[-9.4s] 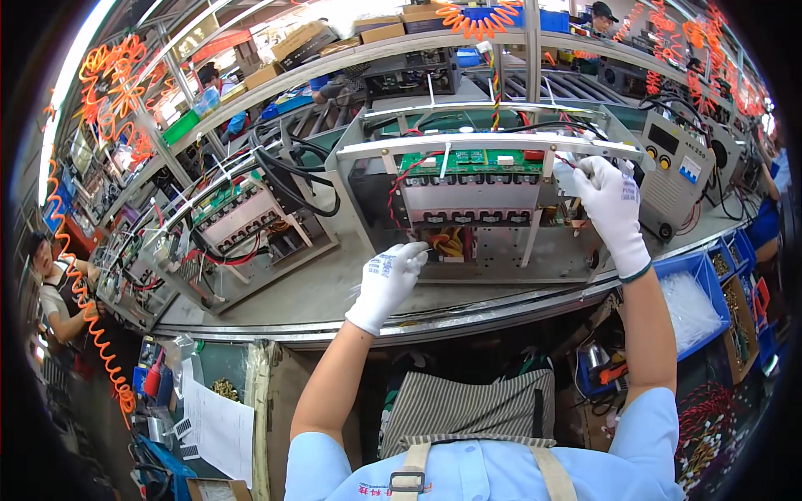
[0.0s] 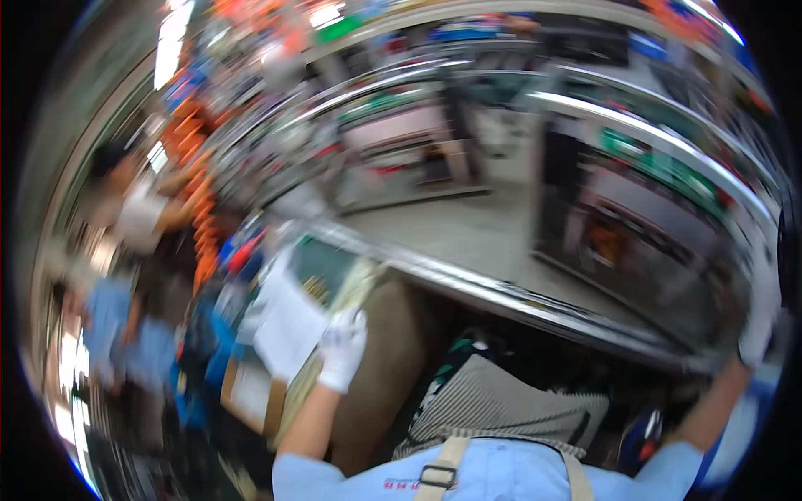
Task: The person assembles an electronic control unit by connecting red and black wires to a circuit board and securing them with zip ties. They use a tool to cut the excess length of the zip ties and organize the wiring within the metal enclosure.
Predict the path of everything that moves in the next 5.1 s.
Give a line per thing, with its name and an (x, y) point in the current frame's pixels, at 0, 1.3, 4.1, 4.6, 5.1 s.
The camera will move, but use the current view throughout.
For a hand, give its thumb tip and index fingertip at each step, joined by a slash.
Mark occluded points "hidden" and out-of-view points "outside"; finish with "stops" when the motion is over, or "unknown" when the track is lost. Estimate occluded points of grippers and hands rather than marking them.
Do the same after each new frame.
small bunch of white zip ties: hidden (432, 267) (563, 264) (558, 263) (549, 267)
left hand: (362, 318)/(359, 311) (506, 264)/(507, 252) (589, 282)/(592, 266) (586, 283)/(596, 263) (584, 275)/(589, 260)

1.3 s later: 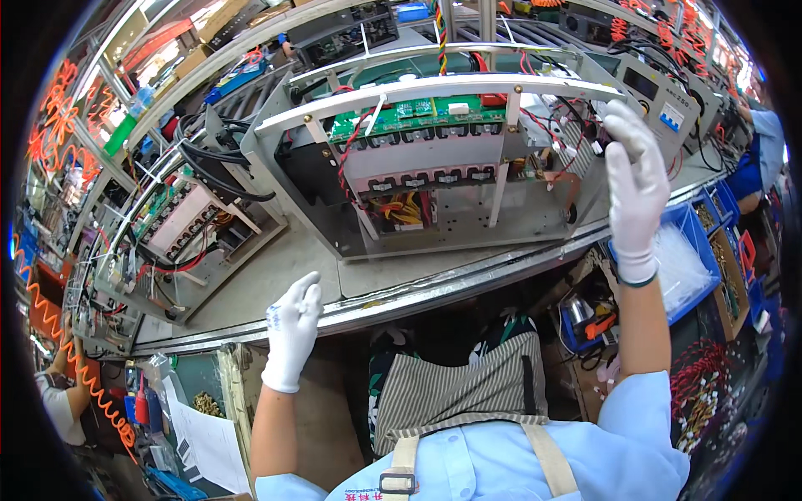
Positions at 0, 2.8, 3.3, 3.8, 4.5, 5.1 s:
small bunch of white zip ties: (271, 326) (397, 244) (392, 246) (385, 255) (436, 347) (675, 213)
left hand: (319, 287)/(317, 275) (421, 248)/(414, 234) (419, 251)/(418, 227) (410, 246)/(407, 230) (415, 302)/(419, 281) (361, 277)/(346, 251)

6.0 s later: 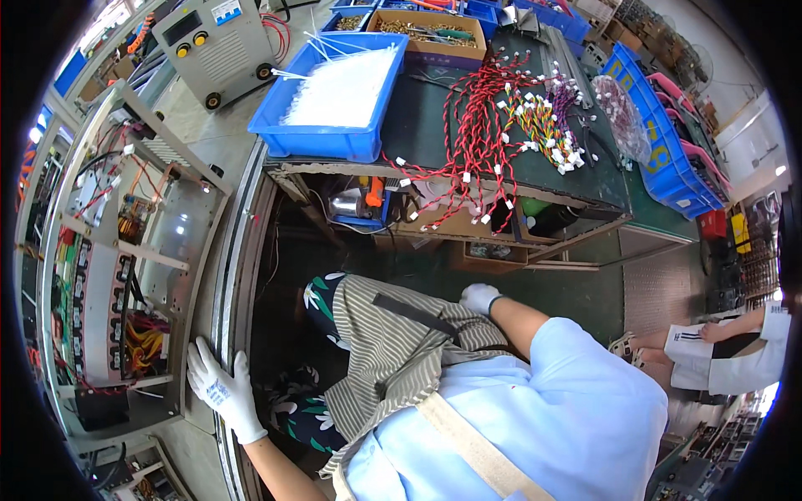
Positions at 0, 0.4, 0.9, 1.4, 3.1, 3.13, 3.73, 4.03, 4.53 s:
left hand: (238, 355)/(196, 338) (244, 368)/(199, 347) (244, 365)/(199, 350) (262, 419)/(211, 429) (618, 494)/outside (618, 494)/(632, 500) outside outside outside
right hand: (461, 302)/(466, 299) (483, 238)/(498, 240) (483, 234)/(486, 237) (360, 286)/(352, 290) outside outside outside outside outside

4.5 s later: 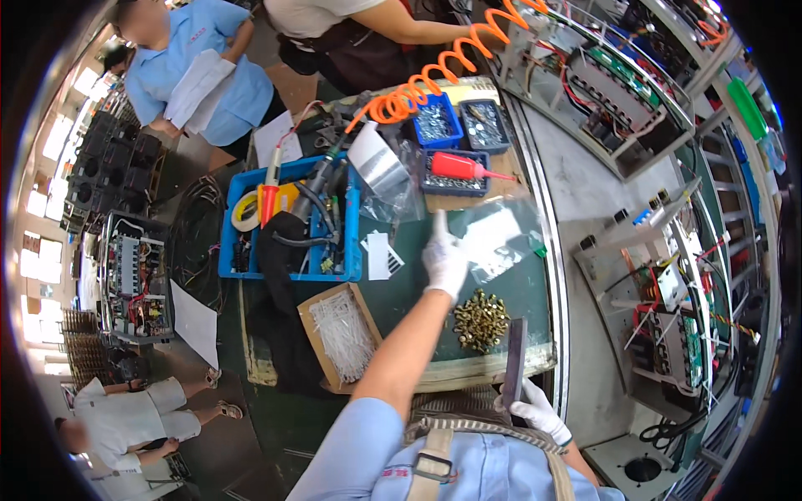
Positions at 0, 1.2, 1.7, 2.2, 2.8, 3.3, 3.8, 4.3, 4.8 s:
white printed paper sheet: (195, 326) (195, 326) (195, 326) (195, 326) (215, 433) (141, 443) outside outside outside
purple smartphone: (515, 363) (391, 218) (403, 216) (353, 314) (193, 372) (159, 376) (164, 356) (165, 429) (161, 424)
clear plastic bag with white label: (495, 238) (413, 245) (413, 245) (413, 245) hidden hidden hidden hidden hidden
left hand: (454, 243)/(432, 211) (349, 253)/(342, 258) (364, 253)/(355, 250) (226, 365)/(215, 376) (201, 440)/(204, 445) (146, 455)/(149, 457) outside outside outside
right hand: (509, 407)/(504, 379) (376, 256)/(377, 242) (390, 249)/(388, 242) (365, 366)/(363, 321) (199, 401)/(208, 379) (168, 391)/(168, 383) (176, 369)/(184, 369) (167, 433)/(176, 430) (162, 429)/(171, 424)

